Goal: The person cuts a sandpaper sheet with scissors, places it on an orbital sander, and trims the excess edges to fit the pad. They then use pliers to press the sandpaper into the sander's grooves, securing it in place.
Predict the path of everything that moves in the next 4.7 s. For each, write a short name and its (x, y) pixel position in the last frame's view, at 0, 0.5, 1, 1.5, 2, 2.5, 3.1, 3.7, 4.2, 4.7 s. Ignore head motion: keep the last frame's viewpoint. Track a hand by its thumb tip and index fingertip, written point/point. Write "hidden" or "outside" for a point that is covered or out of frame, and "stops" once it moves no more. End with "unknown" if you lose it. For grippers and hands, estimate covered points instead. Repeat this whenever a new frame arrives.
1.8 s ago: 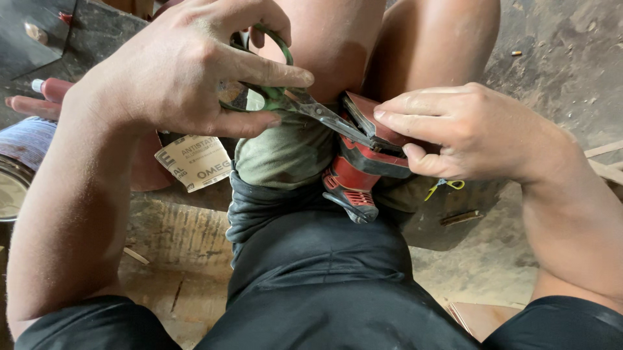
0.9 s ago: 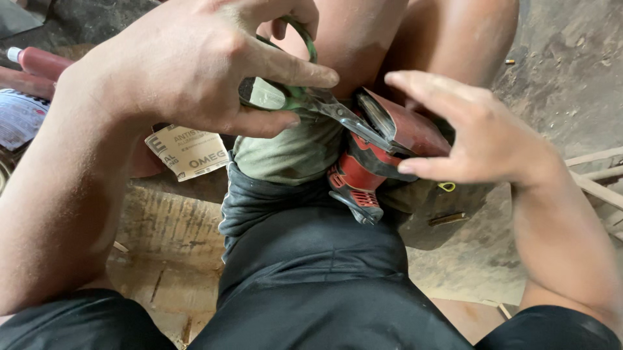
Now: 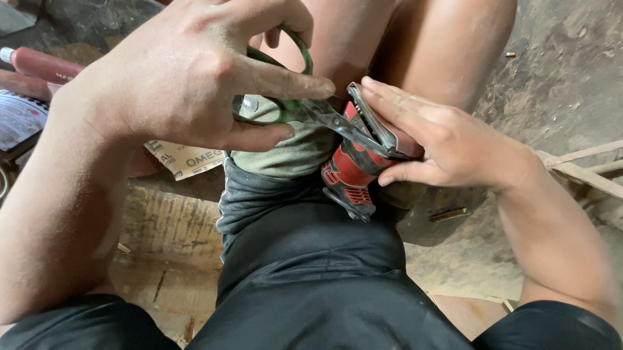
green-handled scissors: (307, 110) (298, 131) (294, 140) (299, 174) (279, 172) (273, 164) (295, 155) (275, 128) (262, 148) (273, 150)
red orbital sander with sandpaper: (365, 154) (361, 157) (362, 158) (361, 158) (358, 157) (358, 158) (361, 160) (353, 135) (355, 147) (358, 153)
left hand: (284, 127)/(324, 91) (276, 151)/(306, 113) (270, 161)/(289, 116) (282, 200)/(290, 155) (254, 168)/(276, 164) (243, 142)/(275, 167) (273, 173)/(291, 137) (252, 111)/(250, 125) (243, 129)/(250, 136) (256, 130)/(256, 146)
right hand: (383, 184)/(369, 87) (384, 190)/(366, 108) (382, 181)/(360, 100) (379, 180)/(352, 102) (369, 176)/(344, 100) (365, 174)/(341, 102) (371, 179)/(345, 105) (365, 144)/(340, 70) (366, 160)/(341, 92) (366, 163)/(341, 88)

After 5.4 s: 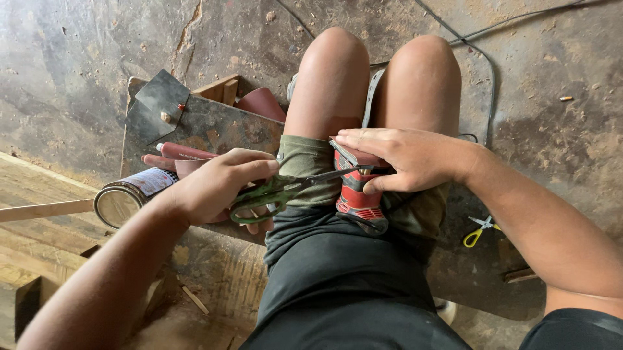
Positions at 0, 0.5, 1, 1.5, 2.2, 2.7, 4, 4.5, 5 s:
green-handled scissors: (290, 187) (299, 181) (300, 178) (303, 170) (306, 181) (296, 179) (316, 192) stops
left hand: (272, 162)/(285, 172) (291, 163)/(291, 178) (286, 159)/(290, 173) (299, 161)/(291, 172) (287, 187)/(294, 178) (282, 195)/(286, 166) (303, 216)/(312, 171) stops
right hand: (367, 191)/(337, 136) (369, 191)/(337, 136) (371, 184)/(340, 135) (368, 183)/(338, 132) (381, 203)/(341, 144) (368, 192)/(336, 140) (406, 193)/(380, 175) (394, 191)/(347, 146) (404, 193)/(360, 156)

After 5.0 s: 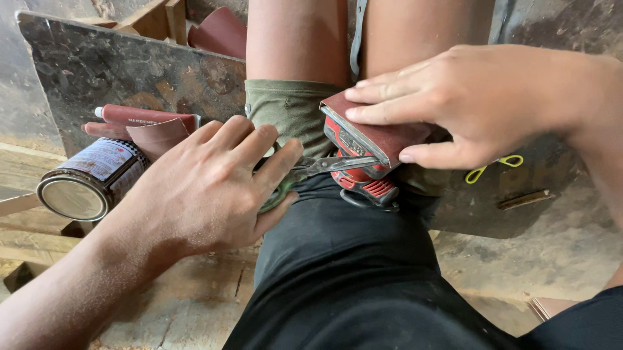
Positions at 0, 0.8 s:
right hand: (413, 158)/(356, 113) (412, 157)/(369, 126)

